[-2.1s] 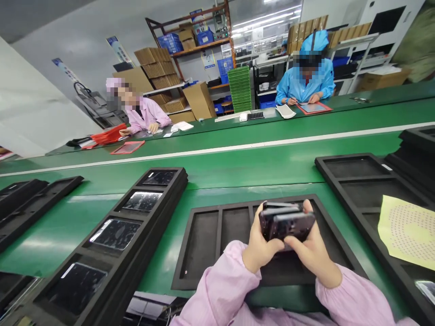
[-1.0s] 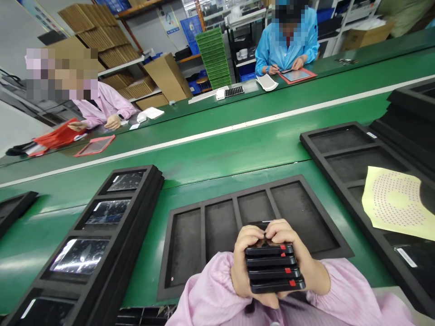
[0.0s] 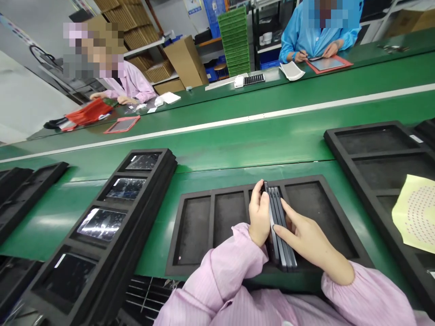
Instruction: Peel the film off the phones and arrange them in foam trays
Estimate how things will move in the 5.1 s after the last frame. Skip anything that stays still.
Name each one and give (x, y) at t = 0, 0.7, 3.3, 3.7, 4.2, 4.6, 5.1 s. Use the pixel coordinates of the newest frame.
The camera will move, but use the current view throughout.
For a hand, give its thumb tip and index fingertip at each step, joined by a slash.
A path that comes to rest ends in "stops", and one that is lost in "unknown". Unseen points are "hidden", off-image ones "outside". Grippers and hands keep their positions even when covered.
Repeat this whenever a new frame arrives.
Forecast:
stack of black phones: (279, 226) (272, 225) (294, 285) stops
right hand: (276, 223)/(276, 198) (273, 259)/(277, 212) outside/(296, 273) outside/(293, 272) outside/(293, 274) outside/(294, 273) outside/(294, 274)

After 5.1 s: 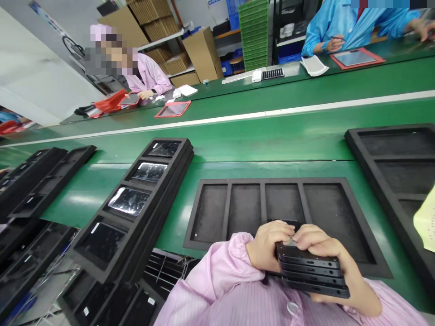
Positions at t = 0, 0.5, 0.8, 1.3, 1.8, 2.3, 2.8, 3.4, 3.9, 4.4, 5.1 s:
stack of black phones: (309, 267) (321, 257) (287, 221) (282, 221) (283, 219) stops
left hand: (300, 270)/(293, 243) (299, 244)/(308, 238) (295, 226)/(293, 230) (268, 201)/(275, 178) (277, 194)/(278, 180) (276, 193)/(277, 180) (278, 197)/(279, 180) (277, 196)/(277, 183) (280, 203)/(278, 182) (280, 207)/(280, 179) (296, 245)/(279, 241)
right hand: (318, 301)/(313, 254) (372, 279)/(332, 249) (296, 188)/(292, 177) (283, 188)/(275, 182) (285, 192)/(275, 181) (284, 190)/(277, 182) (285, 197)/(277, 182) (281, 193)/(278, 185) (283, 202)/(277, 184) (284, 204)/(278, 182) (272, 209)/(286, 178)

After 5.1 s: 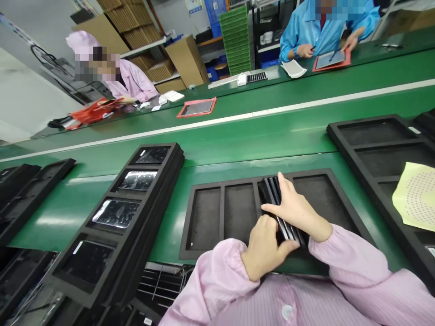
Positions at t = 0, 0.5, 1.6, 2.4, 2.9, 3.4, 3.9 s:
stack of black phones: (280, 213) (289, 233) (291, 248) (296, 241) (280, 254) (284, 251) (262, 233)
left hand: (292, 235)/(276, 234) (284, 233)/(282, 208) (287, 269)/(286, 239) (269, 213)/(280, 207) (256, 216)/(269, 220) (261, 213)/(277, 216) (262, 218)/(262, 218)
right hand: (266, 203)/(278, 172) (294, 212)/(294, 178) outside/(294, 317) (291, 198)/(300, 212) (266, 213)/(280, 228) (275, 207)/(284, 216) (306, 203)/(298, 198)

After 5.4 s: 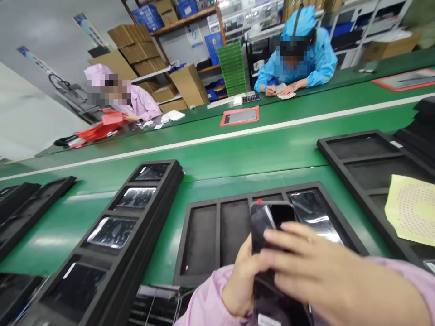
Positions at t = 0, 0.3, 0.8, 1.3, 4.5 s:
stack of black phones: (277, 263) (281, 247) (281, 249) (273, 253) (227, 237)
left hand: (270, 243)/(272, 227) (267, 223)/(271, 216) (266, 220)/(269, 216) (252, 221)/(269, 228) (229, 221)/(227, 214)
right hand: (295, 273)/(280, 275) (285, 216)/(290, 225) (281, 210)/(289, 223) (265, 225)/(271, 235) (262, 206)/(261, 196)

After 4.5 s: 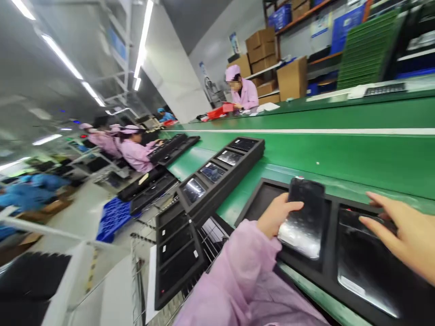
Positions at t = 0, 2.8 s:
stack of black phones: (302, 217) (303, 232)
left hand: (308, 207)/(306, 201) (250, 324)/(252, 324)
right hand: (367, 215)/(366, 206) (306, 308)/(294, 285)

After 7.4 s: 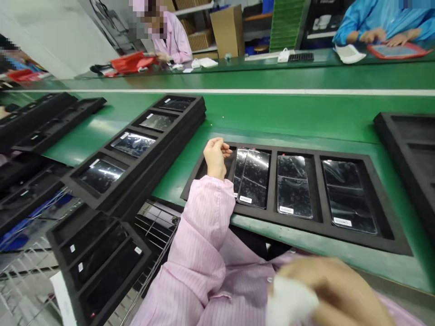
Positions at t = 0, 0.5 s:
white wiping cloth: (291, 302) (288, 245)
right hand: (288, 268)/(278, 266) (295, 239)/(282, 242)

